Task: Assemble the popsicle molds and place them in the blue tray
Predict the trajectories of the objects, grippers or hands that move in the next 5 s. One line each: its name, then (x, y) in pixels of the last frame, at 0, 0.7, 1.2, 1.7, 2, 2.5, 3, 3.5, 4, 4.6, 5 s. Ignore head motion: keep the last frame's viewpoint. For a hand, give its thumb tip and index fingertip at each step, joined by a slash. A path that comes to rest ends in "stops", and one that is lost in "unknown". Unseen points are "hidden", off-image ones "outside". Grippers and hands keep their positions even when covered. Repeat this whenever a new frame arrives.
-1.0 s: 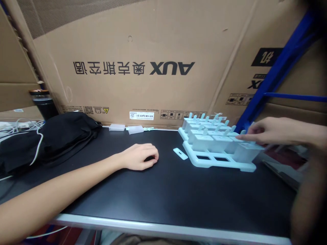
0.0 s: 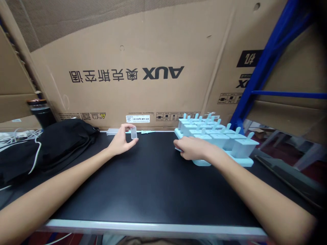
translucent popsicle mold cup: (132, 133) (144, 147) (142, 152) (141, 156) (141, 158) (138, 155) (140, 148) (148, 156) (155, 156) (223, 149) (223, 149)
light blue slotted mold lid: (178, 149) (151, 147) (147, 150) (146, 156) (145, 156) (143, 153) (145, 147) (150, 147) (155, 146) (224, 139) (227, 139)
light blue popsicle stick: (146, 132) (146, 132) (146, 132) (146, 132) (145, 132) (153, 142) (154, 132) (160, 134) (155, 140) (228, 133) (234, 134)
left hand: (137, 140)/(133, 129) (149, 157)/(150, 138) (150, 168)/(152, 143) (148, 159)/(148, 154) (147, 161)/(148, 156) (146, 157)/(147, 154) (149, 154)/(149, 143) (152, 157)/(149, 145) (153, 158)/(149, 146) (153, 168)/(154, 168) (153, 168)/(154, 168)
right hand: (186, 152)/(182, 152) (149, 148)/(156, 146) (148, 149)/(153, 148) (154, 142)/(151, 140) (149, 135)/(148, 132) (161, 145)/(160, 146) (155, 139)/(154, 137) (153, 142)/(159, 136) (153, 150)/(158, 146) (229, 145)/(223, 140) (238, 143)/(226, 140)

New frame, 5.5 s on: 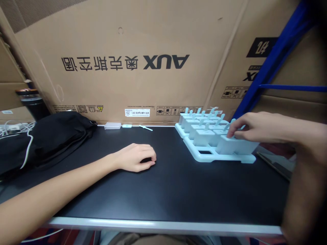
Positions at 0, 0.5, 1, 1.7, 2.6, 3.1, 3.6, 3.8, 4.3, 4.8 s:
translucent popsicle mold cup: (113, 125) (116, 125) (125, 129) (134, 134) (135, 135) (131, 139) (133, 141) (135, 144) (140, 141) (145, 144)
light blue slotted mold lid: (127, 126) (127, 126) (136, 127) (144, 137) (142, 133) (136, 137) (137, 140) (140, 143) (144, 136) (148, 135)
light blue popsicle stick: (146, 127) (146, 127) hidden hidden hidden hidden (166, 143) (164, 145) (153, 124) (152, 124)
left hand: (153, 163)/(153, 165) (120, 129)/(118, 123) (125, 134)/(125, 128) (139, 141)/(141, 128) (141, 145)/(139, 122) (139, 144)/(140, 132) (139, 144)/(141, 137) (141, 147)/(143, 140) (148, 148)/(140, 136) (147, 147)/(138, 138)

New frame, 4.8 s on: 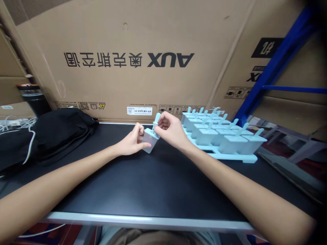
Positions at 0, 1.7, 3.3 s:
translucent popsicle mold cup: (149, 142) (210, 145) (216, 152)
light blue slotted mold lid: (152, 133) (213, 138) (220, 143)
light blue popsicle stick: (156, 122) hidden (224, 136)
light blue mold tray: (221, 154) (222, 155) (217, 158)
light blue tray filled with molds: (202, 121) (202, 121) (166, 127)
left hand: (151, 145)/(141, 135) (216, 158)/(201, 146) (151, 142)/(146, 142)
right hand: (156, 129)/(160, 126) (216, 139)/(211, 138) (238, 149)/(251, 154)

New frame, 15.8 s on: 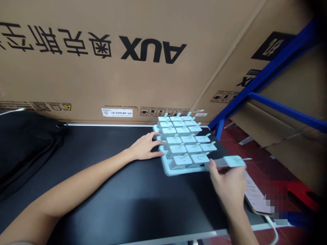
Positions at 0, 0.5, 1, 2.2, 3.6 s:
translucent popsicle mold cup: (222, 164) (171, 194) (167, 188) (152, 182) (153, 185)
light blue slotted mold lid: (235, 161) (167, 187) (161, 180) (146, 166) (119, 130)
light blue popsicle stick: (245, 160) (163, 181) (144, 142) (123, 135) (123, 135)
left hand: (164, 155)/(165, 144) (168, 187)/(166, 178) (140, 143)/(135, 145) (146, 172)/(147, 162) (119, 137)/(119, 135)
right hand: (210, 160)/(224, 164) (164, 196)/(164, 182) (159, 190)/(162, 172) (145, 186)/(151, 166) (147, 187)/(154, 176)

